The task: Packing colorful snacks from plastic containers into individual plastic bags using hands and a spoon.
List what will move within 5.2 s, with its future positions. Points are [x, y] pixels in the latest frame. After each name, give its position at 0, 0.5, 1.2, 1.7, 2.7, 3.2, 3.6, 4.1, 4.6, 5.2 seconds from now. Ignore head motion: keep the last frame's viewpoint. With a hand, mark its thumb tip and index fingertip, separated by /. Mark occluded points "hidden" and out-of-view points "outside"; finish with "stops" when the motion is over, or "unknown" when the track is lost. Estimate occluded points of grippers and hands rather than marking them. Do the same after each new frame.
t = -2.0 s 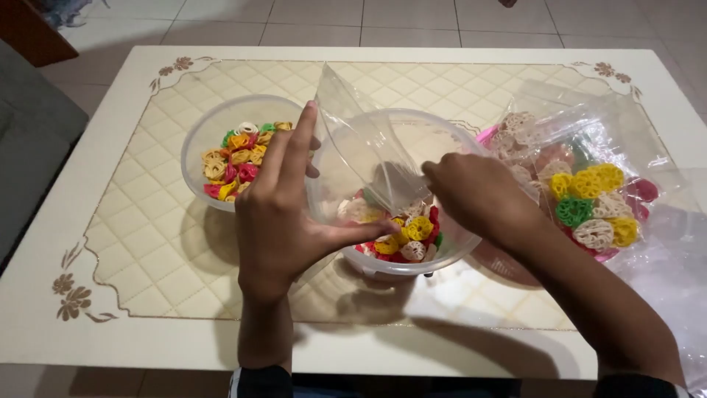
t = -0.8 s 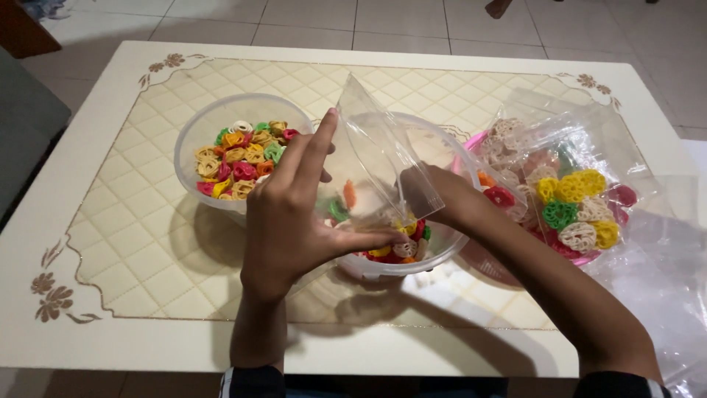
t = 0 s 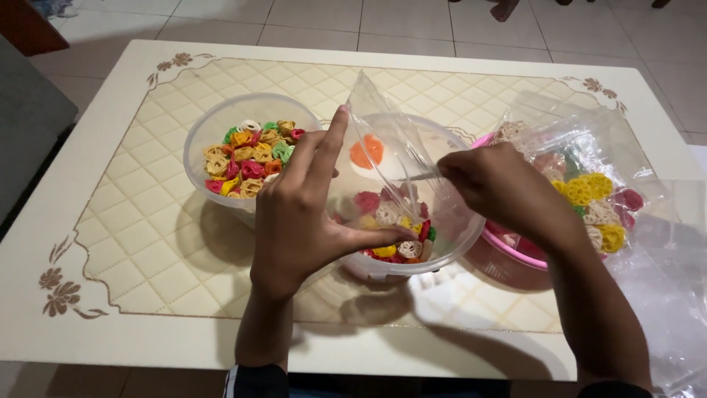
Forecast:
white plastic spoon: [400, 172] [516, 116] [489, 151] [383, 208] [396, 195] [509, 120] [437, 191] [371, 203] [435, 168] [464, 155]
orange lattice cracker: [367, 151] [448, 91] hidden hidden hidden hidden hidden hidden hidden hidden
yellow lattice cracker: hidden hidden hidden hidden [346, 188] [418, 106] hidden hidden hidden hidden
left hand: [414, 239]/[343, 111] [412, 225]/[338, 111] [415, 213]/[335, 108] [421, 219]/[347, 110] [414, 212]/[344, 109] [413, 207]/[347, 113] [415, 205]/[340, 106] [418, 213]/[346, 109] [407, 208]/[344, 111] [416, 210]/[338, 106]
right hand: [448, 180]/[438, 178] [567, 153]/[564, 128] [529, 177]/[515, 183] [394, 203]/[413, 210] [436, 198]/[433, 204] [566, 152]/[557, 121] [481, 189]/[479, 217] [395, 205]/[386, 194] [489, 180]/[471, 166] [494, 172]/[482, 162]

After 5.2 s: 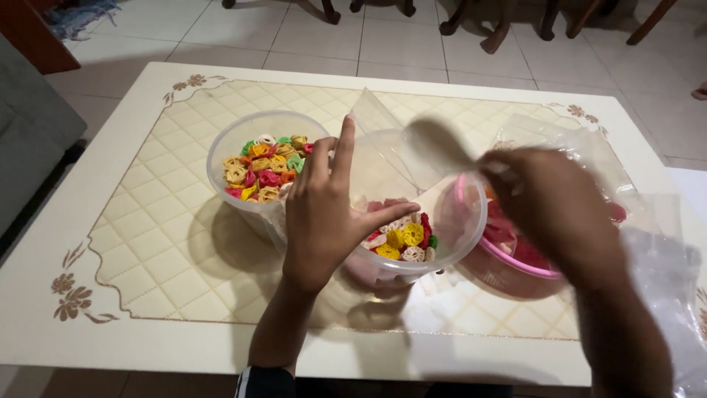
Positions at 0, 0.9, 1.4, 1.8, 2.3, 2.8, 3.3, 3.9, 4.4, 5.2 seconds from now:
clear plastic bag: [359, 171] [446, 128] [415, 131] [459, 104] [442, 96] [454, 122] [455, 133] [461, 127] [466, 136] [462, 143]
white plastic spoon: [458, 157] [428, 213] stops
orange lattice cracker: hidden hidden hidden [461, 101] [432, 101] [440, 141] [434, 156] [444, 148] [450, 163] [444, 163]
yellow lattice cracker: hidden [449, 157] [435, 156] [471, 124] [455, 119] [454, 159] [450, 177] [453, 162] [451, 178] [444, 177]
green lattice cracker: [402, 157] [422, 156] [396, 159] [435, 121] [411, 114] [411, 161] [408, 175] [411, 164] [413, 170] [406, 160]
left hand: [416, 208]/[348, 116] [419, 187]/[413, 137] [422, 192]/[408, 160] [426, 194]/[418, 159] [423, 170]/[416, 183] [432, 207]/[422, 215] [430, 207]/[437, 205] [439, 200]/[434, 171] [425, 189]/[421, 184] [417, 178]/[402, 174]
right hand: [484, 176]/[474, 168] [432, 188]/[443, 180] [439, 183]/[429, 194] [462, 179]/[449, 150] [424, 202]/[458, 201] [457, 226]/[435, 183] [443, 199]/[434, 152] [441, 184]/[438, 154] [451, 186]/[460, 169] [425, 186]/[422, 148]

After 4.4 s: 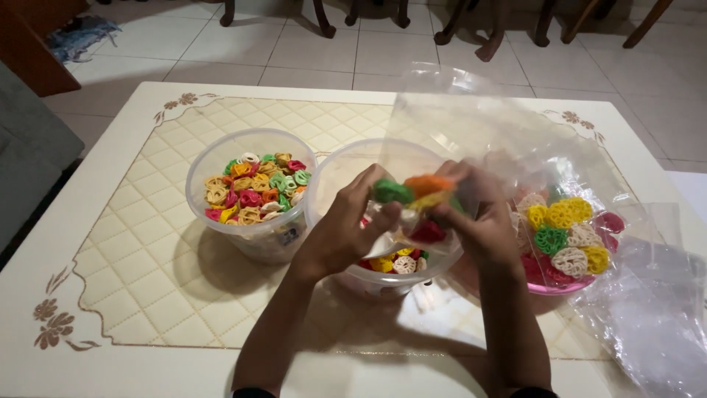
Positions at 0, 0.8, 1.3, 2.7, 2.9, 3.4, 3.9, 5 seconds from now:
clear plastic bag: [444, 157] [441, 164] [438, 153] [422, 166] [415, 158] [412, 133] [401, 145] [398, 126]
orange lattice cracker: [429, 185] [424, 184] [434, 183] [441, 184] [434, 182] [425, 157] [418, 166] [413, 138]
yellow lattice cracker: [431, 200] [424, 198] [429, 198] [419, 205] [418, 205] [405, 177] [410, 192] [410, 166]
green lattice cracker: [391, 192] [385, 182] [395, 174] [387, 190] [378, 187] [374, 153] [372, 171] [366, 146]
left hand: [402, 213]/[401, 205] [397, 201]/[382, 196] [400, 197]/[395, 191] [414, 233]/[415, 208] [410, 227]/[408, 200] [396, 197]/[388, 184] [409, 224]/[404, 218] [402, 221]/[386, 244]
right hand: [431, 209]/[440, 191] [405, 209]/[401, 169] [408, 206]/[411, 187] [432, 201]/[422, 189] [427, 202]/[415, 191] [424, 211]/[412, 188] [420, 229]/[416, 202] [417, 212]/[432, 239]

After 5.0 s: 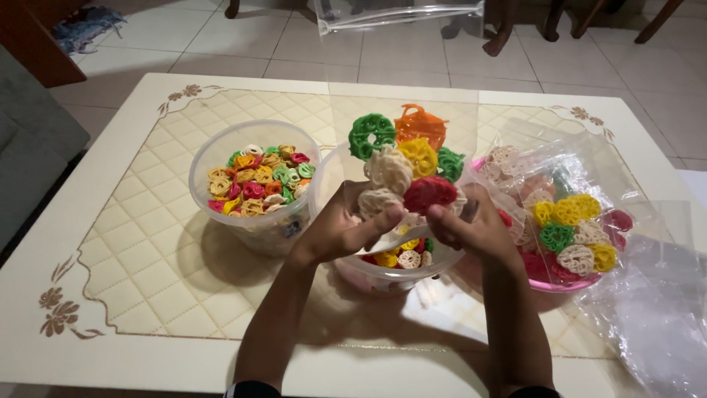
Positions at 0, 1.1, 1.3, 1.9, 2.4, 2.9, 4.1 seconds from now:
clear plastic bag: [404, 116] [405, 107] [405, 101] [393, 93] [397, 96] [411, 104] [426, 103]
orange lattice cracker: [420, 128] [421, 106] [421, 101] [408, 89] [414, 90] [434, 105] [454, 115]
yellow lattice cracker: [416, 157] [418, 130] [419, 129] [408, 118] [415, 122] [434, 139] [452, 162]
green lattice cracker: [371, 136] [375, 104] [376, 102] [363, 93] [366, 97] [380, 112] [395, 133]
left hand: [408, 212]/[390, 236] [391, 195]/[358, 121] [394, 194]/[365, 117] [375, 180]/[345, 107] [382, 189]/[350, 113] [390, 216]/[383, 168] [408, 250]/[425, 209]
right hand: [422, 204]/[437, 232] [450, 188]/[468, 129] [456, 182]/[467, 127] [439, 175]/[430, 164] [459, 176]/[436, 167] [480, 195]/[496, 149] [484, 203]/[485, 199]

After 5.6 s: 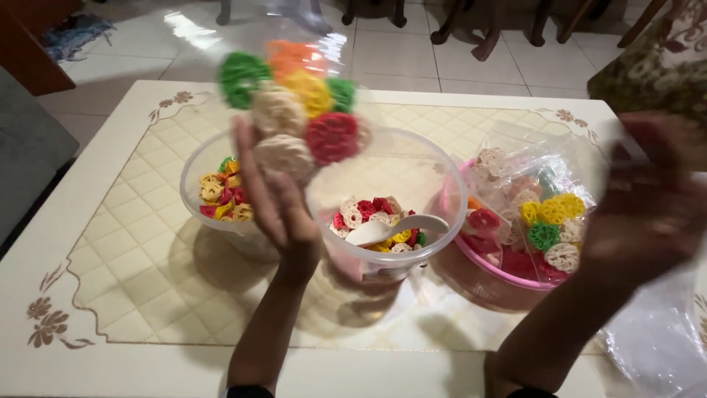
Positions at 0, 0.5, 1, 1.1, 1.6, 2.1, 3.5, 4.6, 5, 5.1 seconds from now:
clear plastic bag: [285, 88] [412, 108] [416, 134] [410, 133] [422, 134] [416, 132] [420, 123] stops
orange lattice cracker: [294, 60] [430, 120] [418, 159] [415, 159] [426, 159] [422, 163] [424, 152] stops
yellow lattice cracker: [308, 93] [422, 148] [405, 187] [405, 187] [418, 180] [419, 183] [420, 175] [414, 177] stops
green lattice cracker: [244, 80] [389, 126] [379, 166] [373, 164] [386, 159] [387, 155] [388, 147] [382, 153] stops
left hand: [278, 175]/[244, 130] [391, 210]/[339, 119] [400, 199]/[386, 166] [398, 197]/[385, 166] [403, 191]/[395, 188] [403, 191]/[392, 189] [391, 185]/[386, 152] [382, 179]/[381, 146] stops
right hand: [635, 184]/[584, 128] [425, 191]/[442, 143] [416, 188]/[415, 176] [416, 189]/[410, 171] [408, 208]/[407, 174] [408, 205]/[407, 165] [446, 172]/[425, 156] [463, 154]/[460, 151] [473, 153]/[472, 153] [481, 150]/[480, 151]

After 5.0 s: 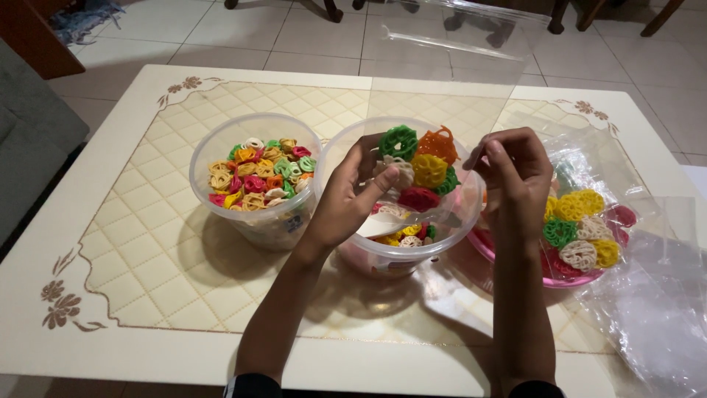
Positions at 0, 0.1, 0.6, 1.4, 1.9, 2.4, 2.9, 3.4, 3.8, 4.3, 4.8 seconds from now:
clear plastic bag: [440, 113] [439, 113] [449, 117] [454, 117] [456, 120] [451, 122] [442, 122] [435, 123] [457, 117] [487, 135] [434, 111]
orange lattice cracker: [436, 145] [436, 145] [442, 152] [443, 156] [445, 157] [443, 158] [437, 151] [435, 146] [460, 145] [483, 169] [441, 129]
yellow lattice cracker: [429, 170] [428, 170] [432, 176] [433, 179] [434, 180] [433, 182] [429, 176] [420, 174] [439, 167] [455, 181] [435, 161]
green lattice cracker: [398, 143] [397, 143] [402, 147] [406, 150] [407, 150] [407, 152] [399, 150] [391, 155] [412, 146] [435, 159] [393, 128]
left hand: [395, 170]/[396, 135] [395, 169]/[396, 135] [398, 172]/[401, 136] [400, 174]/[402, 137] [401, 173]/[403, 137] [401, 174]/[402, 136] [398, 171]/[396, 139] [406, 187]/[403, 157] [422, 199]/[409, 177] [431, 211]/[404, 210] [404, 178]/[397, 173]
right hand: [491, 143]/[489, 143] [499, 141]/[498, 142] [495, 144]/[493, 144] [510, 139]/[503, 140] [510, 137]/[508, 138] [509, 137]/[504, 139] [451, 166]/[450, 145] [453, 168]/[446, 193] [446, 187]/[448, 146] [448, 200]/[449, 165] [429, 211]/[427, 174]

